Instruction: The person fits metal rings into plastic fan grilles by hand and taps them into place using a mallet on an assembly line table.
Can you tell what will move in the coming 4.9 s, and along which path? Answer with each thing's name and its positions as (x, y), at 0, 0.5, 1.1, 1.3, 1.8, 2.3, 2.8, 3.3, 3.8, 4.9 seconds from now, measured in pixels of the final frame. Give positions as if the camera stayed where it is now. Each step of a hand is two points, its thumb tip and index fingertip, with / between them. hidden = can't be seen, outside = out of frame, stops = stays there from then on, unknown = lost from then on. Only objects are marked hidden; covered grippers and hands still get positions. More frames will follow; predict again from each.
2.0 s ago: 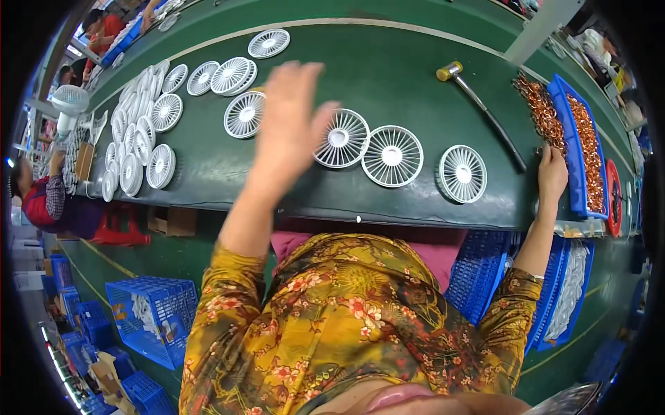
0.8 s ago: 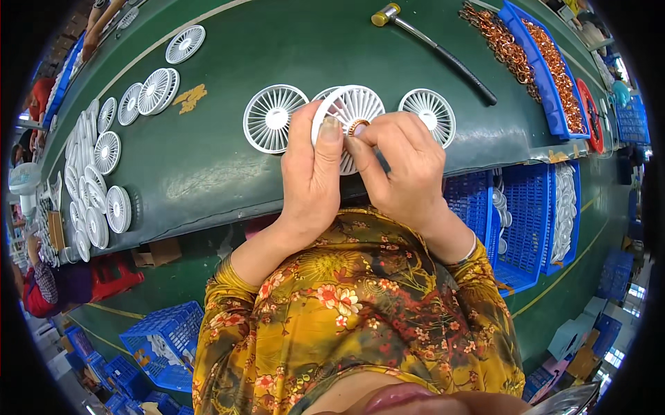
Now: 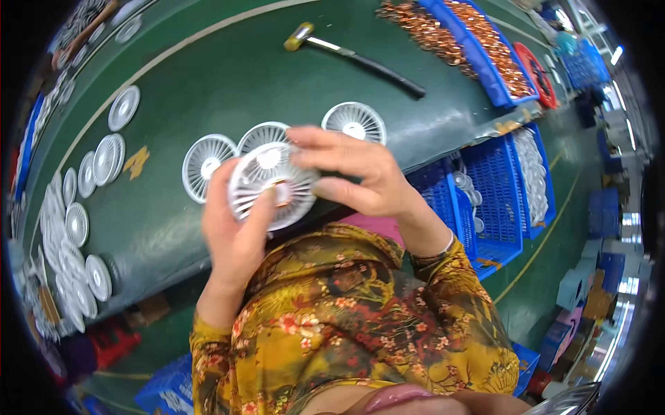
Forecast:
white plastic fan grille: (275, 187) (165, 185) (165, 193) stops
white plastic fan grille: (105, 160) (105, 160) (112, 154) (96, 169) (98, 223) (179, 201) (223, 193) (235, 192) (255, 231) (132, 208)
copper metal ring: hidden hidden hidden hidden (416, 84) (282, 194) (234, 190) (246, 191) hidden hidden
left hand: (263, 188)/(240, 157) (177, 203)/(159, 178) (115, 147)/(95, 148) (108, 160)/(76, 158) (111, 210)/(71, 212) (148, 209)/(155, 202) (203, 195)/(205, 180) (218, 192)/(219, 171) (245, 226)/(241, 182) (140, 217)/(131, 205)
right hand: (324, 175)/(304, 152) (442, 61)/(450, 66) (445, 64)/(454, 69) (441, 68)/(447, 73) (412, 96)/(417, 94) (284, 199)/(289, 195) (242, 203)/(243, 198) (250, 206)/(251, 190) (277, 243)/(258, 214) (422, 66)/(426, 59)

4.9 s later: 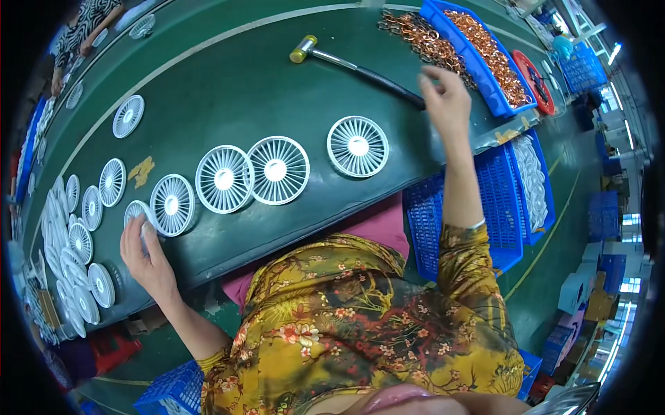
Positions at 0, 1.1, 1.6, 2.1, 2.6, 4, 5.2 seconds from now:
white plastic fan grille: (112, 182) (118, 175) (102, 202) (241, 196) (272, 192) (281, 192) (295, 219)
copper metal ring: hidden hidden (416, 97) (320, 184) (284, 189) (298, 186) (312, 220)
left hand: (146, 228)/(136, 216) (129, 173)/(106, 165) (99, 183)/(86, 182) (204, 184)/(217, 183) (254, 191)/(255, 178) (284, 206)/(265, 179) (300, 221)/(284, 190)
right hand: (423, 79)/(427, 71) (441, 82)/(448, 88) (415, 112)/(420, 108) (315, 201)/(329, 192) (283, 197)/(292, 197) (292, 194)/(302, 193) (327, 232)/(318, 190)

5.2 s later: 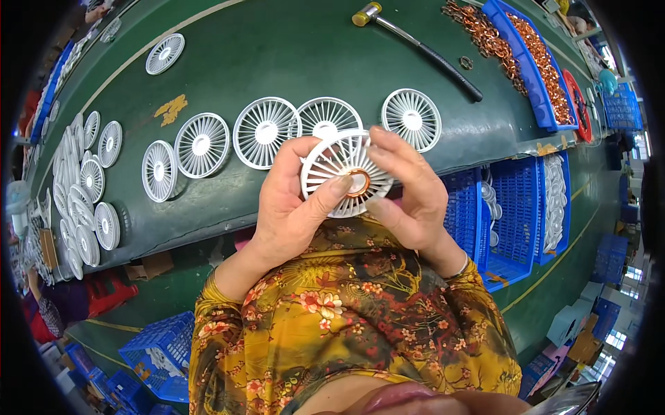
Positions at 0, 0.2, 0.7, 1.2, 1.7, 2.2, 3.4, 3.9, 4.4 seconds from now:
yellow-headed mallet: (420, 46) (420, 46) (420, 46) (420, 46) (420, 46) (420, 46) (485, 160) (458, 141) (454, 137)
white plastic fan grille: (410, 120) (410, 120) (410, 120) (410, 120) (410, 120) (410, 120) (416, 119) (418, 107) (418, 107)
white plastic fan grille: (349, 174) (351, 175) (359, 184) (273, 170) (124, 184) (131, 176) (129, 181) stops
copper metal ring: (356, 183) (360, 186) (364, 198) (288, 176) hidden hidden hidden hidden hidden
left hand: (345, 181)/(331, 146) (348, 190)/(331, 155) (354, 198)/(338, 169) (276, 179)/(256, 159) (128, 180)/(120, 179) (146, 176)/(131, 173) (414, 147)/(417, 75) (388, 148)/(400, 60) (326, 166)/(337, 71)
right hand: (368, 199)/(371, 152) (374, 183)/(381, 130) (367, 186)/(377, 156) (365, 210)/(367, 178) (419, 385)/(369, 389) (424, 330)/(387, 319) (497, 209)/(497, 180) (478, 188)/(476, 161) (478, 205)/(475, 173)

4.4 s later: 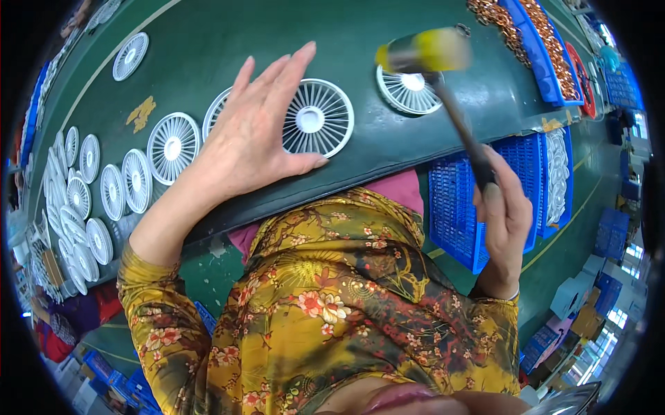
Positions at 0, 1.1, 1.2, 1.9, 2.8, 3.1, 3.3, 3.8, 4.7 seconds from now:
yellow-headed mallet: (455, 116) (396, 114) (413, 110) (309, 161) (252, 147) (260, 199) (265, 182) (272, 154) (213, 169)
white plastic fan grille: (310, 119) (356, 57) stops
white plastic fan grille: (221, 116) (262, 129) (263, 129) (282, 95) stops
white plastic fan grille: (173, 148) (173, 148) (173, 148) (173, 148) (196, 158) (158, 127) stops
white plastic fan grille: (136, 181) (136, 181) (136, 181) (136, 181) (136, 181) (136, 181) (146, 184) (166, 187) (182, 182)
left hand: (310, 153)/(312, 47) (277, 169)/(259, 69) (280, 168)/(262, 67) (216, 170)/(165, 79) (228, 179)/(170, 104) (175, 188)/(122, 133) (184, 187)/(136, 137) (203, 203)/(150, 147) (213, 194)/(147, 142)
right hand: (482, 192)/(479, 156) (451, 177)/(442, 141) (452, 180)/(443, 144) (380, 185)/(367, 151) (322, 153)/(319, 136) (333, 195)/(321, 173) (334, 187)/(325, 166) (342, 161)/(339, 149) (278, 174)/(266, 148)

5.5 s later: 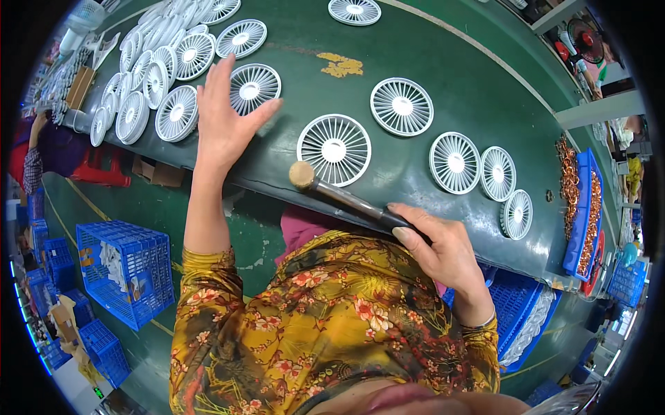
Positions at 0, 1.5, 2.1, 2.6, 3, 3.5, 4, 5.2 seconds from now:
yellow-headed mallet: (355, 203) (352, 132) (492, 185) (460, 180) (494, 46) (482, 49) (457, 78) (455, 78)
white plastic fan grille: (516, 214) (516, 214) (516, 214) (518, 178) (520, 54) (463, 6) stops
white plastic fan grille: (455, 162) (455, 162) (455, 162) (455, 162) (486, 24) outside stops
white plastic fan grille: (250, 90) (290, 129) (299, 116) (444, 128) (458, 7) outside stops
white plastic fan grille: (354, 10) (354, 10) (354, 10) (354, 10) (354, 10) (345, 41) (372, 108) (372, 108)
left hand: (275, 105)/(237, 62) (318, 156)/(277, 85) (300, 140)/(267, 74) (398, 193)/(426, 118) (470, 46)/(456, 12) (396, 69)/(376, 36) (147, 97)/(122, 98) (209, 57)/(187, 42)
right hand: (403, 232)/(401, 207) (404, 184)/(403, 157) (479, 218)/(493, 215) (462, 210)/(480, 207) (498, 77)/(507, 80) (486, 76)/(500, 84) (477, 97)/(493, 102) (480, 96)/(492, 98)

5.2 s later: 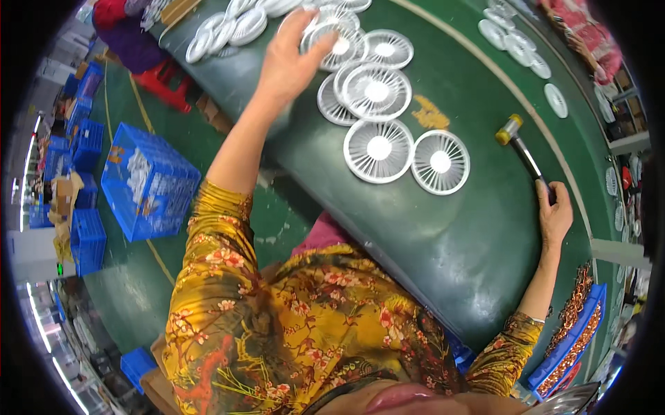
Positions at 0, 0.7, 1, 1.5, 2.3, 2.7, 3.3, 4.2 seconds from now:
yellow-headed mallet: (528, 159) (534, 163) (535, 193) (533, 232) stops
white plastic fan grille: (378, 149) (378, 149) (378, 149) (385, 121) (433, 185) (480, 238) (480, 266) (468, 303)
copper metal ring: (558, 305) (558, 305) (558, 305) (558, 299) (556, 300) (549, 308) (502, 288) (492, 328)
left hand: (330, 36)/(314, 11) (298, 130)/(298, 120) (381, 151)/(389, 113) (390, 136)/(402, 105) (433, 193)/(441, 168) (478, 235)/(482, 222) (490, 258)/(492, 247) (474, 311)/(486, 287)
right hand: (542, 183)/(551, 190) (544, 185)/(551, 194) (530, 207)/(537, 222) (552, 292)/(553, 300) (552, 295)/(550, 301) (534, 303)/(538, 305) (479, 273)/(484, 281) (480, 317)/(493, 304)

